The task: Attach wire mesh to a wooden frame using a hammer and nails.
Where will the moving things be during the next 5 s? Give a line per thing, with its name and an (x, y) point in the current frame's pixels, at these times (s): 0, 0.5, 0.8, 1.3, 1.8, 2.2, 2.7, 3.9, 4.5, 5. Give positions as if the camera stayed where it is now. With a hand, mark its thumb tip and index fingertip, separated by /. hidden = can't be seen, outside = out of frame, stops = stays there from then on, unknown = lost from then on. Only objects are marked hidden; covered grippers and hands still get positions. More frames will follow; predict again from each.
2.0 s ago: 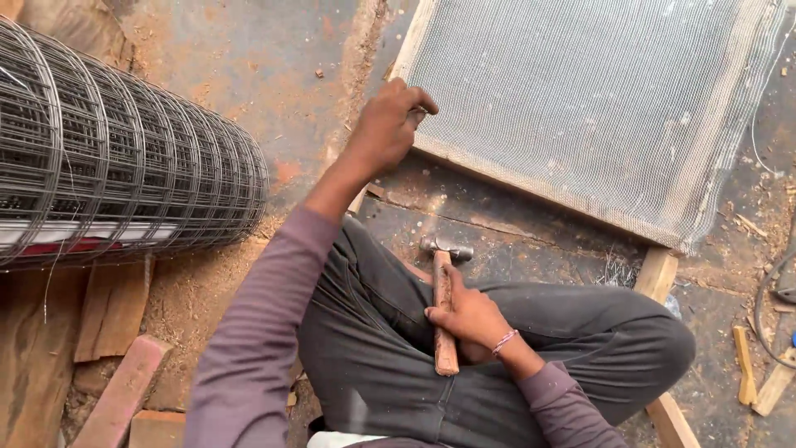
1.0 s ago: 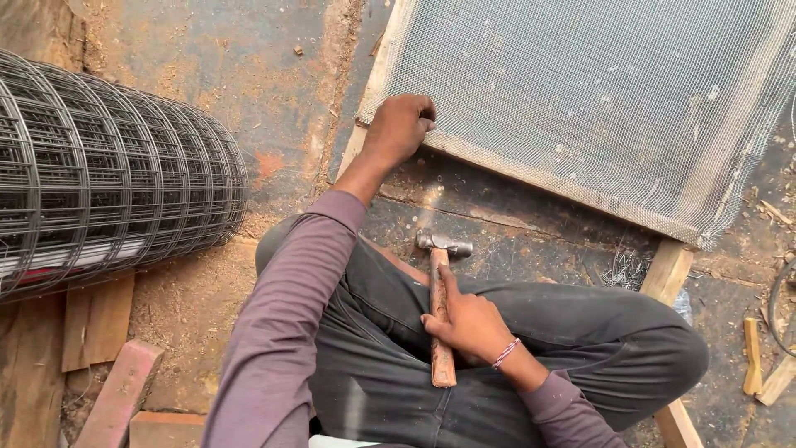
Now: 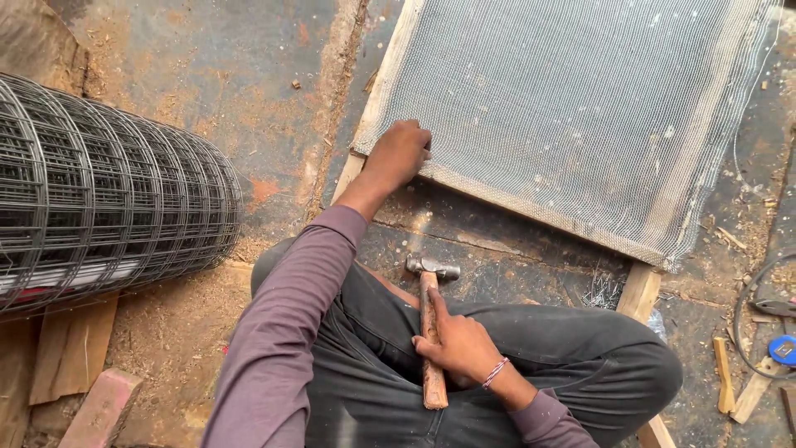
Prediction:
ball-peen hammer with wooden handle: (432, 326) (431, 325) (433, 324) (435, 324) (438, 320) (465, 313) (479, 246) (471, 179) stops
left hand: (428, 153)/(425, 150) (421, 156)/(427, 150) (423, 162)/(428, 154) (430, 155)/(427, 149) (432, 157)/(427, 153) (429, 155)/(426, 149) (431, 156)/(425, 151) (433, 165)/(427, 160) (430, 168)/(424, 161) (427, 169)/(420, 161)
right hand: (418, 344)/(438, 284) (418, 342)/(439, 284) (420, 341)/(440, 283) (422, 340)/(442, 281) (426, 338)/(443, 280) (462, 324)/(459, 285) (474, 268)/(471, 236) (471, 199)/(476, 189) (465, 198)/(472, 193) (469, 197)/(471, 194)

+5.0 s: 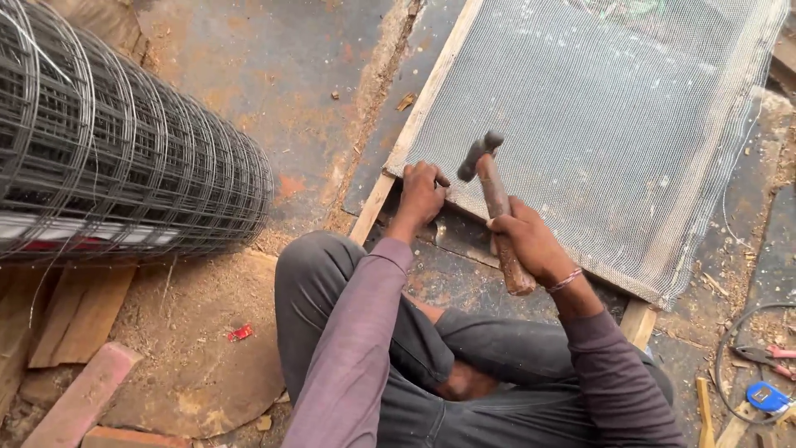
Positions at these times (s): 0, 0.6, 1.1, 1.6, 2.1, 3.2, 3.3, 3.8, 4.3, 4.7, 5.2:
ball-peen hammer with wooden handle: (498, 205) (508, 176) (502, 190) (517, 193) (517, 195) (499, 207) (494, 217) (458, 226) (411, 272) (432, 308) (432, 308)
left hand: (448, 192)/(443, 184) (389, 203)/(376, 190) (383, 200)/(374, 187) (382, 200)/(376, 188) (384, 195)/(379, 185) (386, 196)/(379, 191) (388, 193)/(379, 189) (387, 191)/(379, 188) (375, 191)/(362, 186) (369, 179)/(344, 170) (384, 189)/(361, 175)
right hand: (494, 222)/(494, 219) (499, 195)/(497, 190) (492, 211)/(489, 207) (494, 223)/(497, 209) (490, 225)/(494, 206) (475, 257)/(498, 219) (469, 260)/(482, 238) (458, 261)/(482, 227) (436, 315)/(446, 290) (772, 421)/(776, 416) (686, 373)/(683, 366)

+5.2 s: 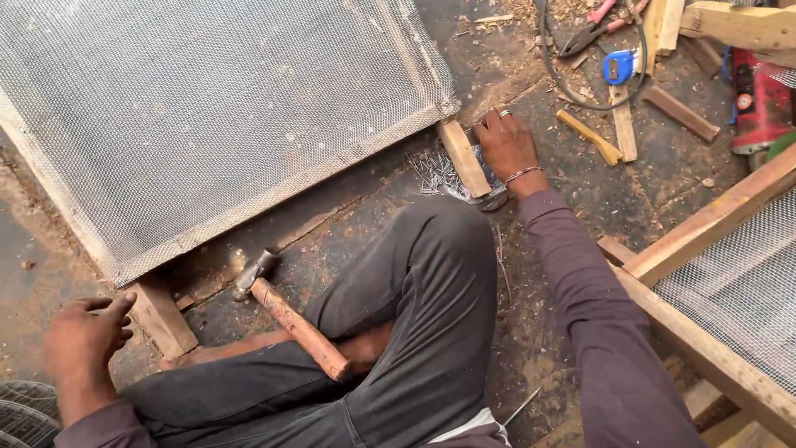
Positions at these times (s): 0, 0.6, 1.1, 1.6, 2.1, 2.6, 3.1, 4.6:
small metal nail: hidden hidden (308, 330) (256, 365) (208, 225) (233, 204) (236, 203) hidden
left hand: (130, 296)/(108, 306) (141, 284)/(111, 286) (309, 362)/(294, 341) (247, 382)/(228, 371) (206, 224)/(202, 216) (237, 199)/(238, 194) (241, 198)/(245, 194) (244, 201)/(248, 188)
right hand: (484, 135)/(480, 131) (504, 130)/(514, 124) (332, 313)/(331, 304) (276, 345)/(271, 344) (246, 344)/(246, 311) (248, 347)/(252, 318) stops

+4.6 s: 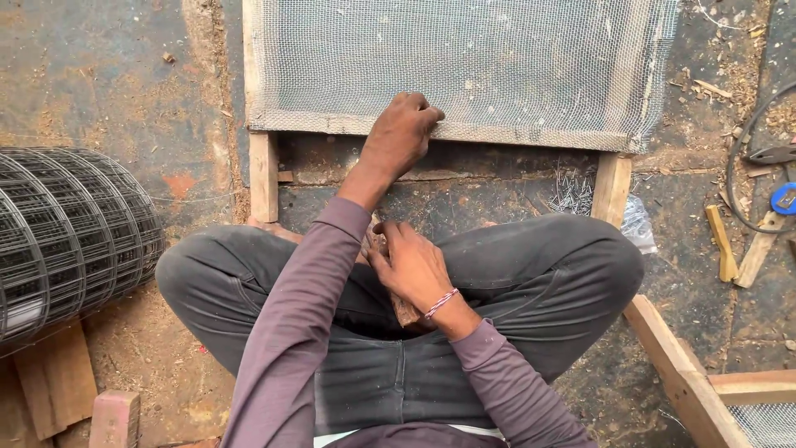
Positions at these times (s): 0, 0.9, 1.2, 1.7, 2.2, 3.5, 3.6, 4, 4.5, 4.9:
ball-peen hammer with wooden handle: (379, 243) (379, 247) (379, 245) (378, 244) (388, 257) (479, 153) (481, 148) (496, 130) (502, 139) (504, 148)
left hand: (433, 120)/(441, 110) (433, 118)/(432, 117) (426, 114)/(425, 112) (430, 122)/(427, 118) (431, 123)/(423, 124) (430, 118)/(423, 114) (431, 117)/(423, 115) (431, 117)/(424, 115) (426, 119)/(423, 109) (421, 117)/(418, 117)
right hand: (370, 253)/(383, 231) (374, 252)/(384, 229) (374, 252)/(381, 231) (370, 254)/(380, 231) (376, 255)/(391, 235) (447, 169)/(462, 130) (449, 167)/(466, 122) (464, 148)/(484, 76) (478, 154)/(494, 86) (483, 162)/(501, 93)

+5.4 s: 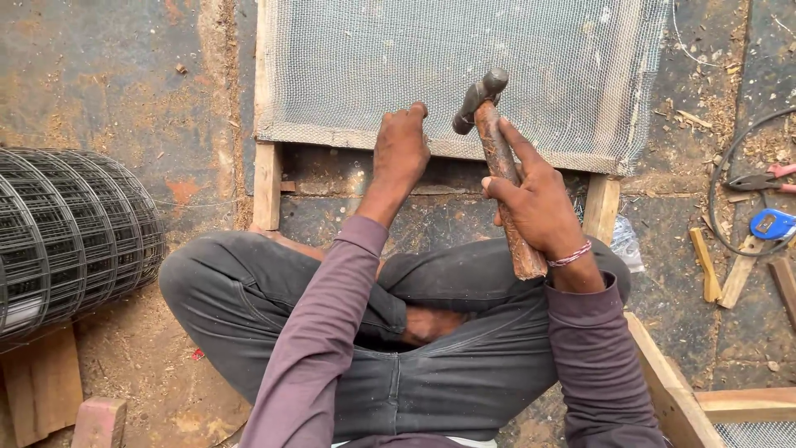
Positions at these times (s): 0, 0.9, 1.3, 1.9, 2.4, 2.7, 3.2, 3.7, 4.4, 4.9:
ball-peen hammer with wooden handle: (502, 168) (509, 173) (514, 172) (526, 173) (526, 173) (527, 172) (526, 176) (523, 176) (497, 176) (483, 187)
left hand: (422, 131)/(423, 111) (418, 122)/(424, 95) (419, 125)/(426, 99) (421, 129)/(425, 121) (431, 133)/(434, 131) (429, 133)/(433, 132) (427, 136)/(430, 138) (429, 134)/(432, 136) (434, 146)/(428, 122) (438, 144)/(429, 127)
right hand: (489, 184)/(505, 117) (495, 188)/(513, 120) (501, 188)/(518, 121) (513, 187)/(534, 118) (513, 187)/(531, 120) (514, 187)/(532, 120) (512, 193)/(530, 125) (510, 193)/(529, 125) (483, 192)/(502, 126) (470, 203)/(489, 140)

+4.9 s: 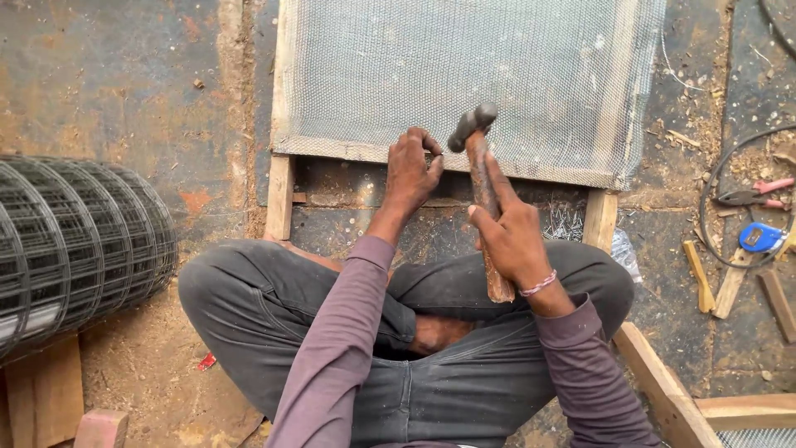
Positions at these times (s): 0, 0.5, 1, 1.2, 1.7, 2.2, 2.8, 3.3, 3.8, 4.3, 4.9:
ball-peen hammer with wooden handle: (485, 197) (474, 200) (482, 202) (509, 174) (519, 165) (502, 162) (485, 179) (497, 133) (474, 175) (467, 210) (465, 227)
left hand: (439, 158)/(431, 142) (440, 160)/(431, 145) (438, 160)/(433, 147) (426, 162)/(425, 131) (416, 161)/(421, 134) (420, 161)/(424, 140) (417, 160)/(420, 137) (414, 159)/(422, 138) (414, 157)/(418, 133) (417, 160)/(422, 139) (421, 157)/(421, 136)
right hand: (473, 212)/(490, 153) (465, 212)/(487, 152) (471, 209)/(491, 153) (487, 197)/(524, 135) (491, 191)/(525, 131) (480, 193)/(501, 146) (478, 182)/(480, 122) (480, 154)/(476, 94) (469, 190)/(472, 136) (462, 221)/(470, 173) (453, 242)/(466, 190)

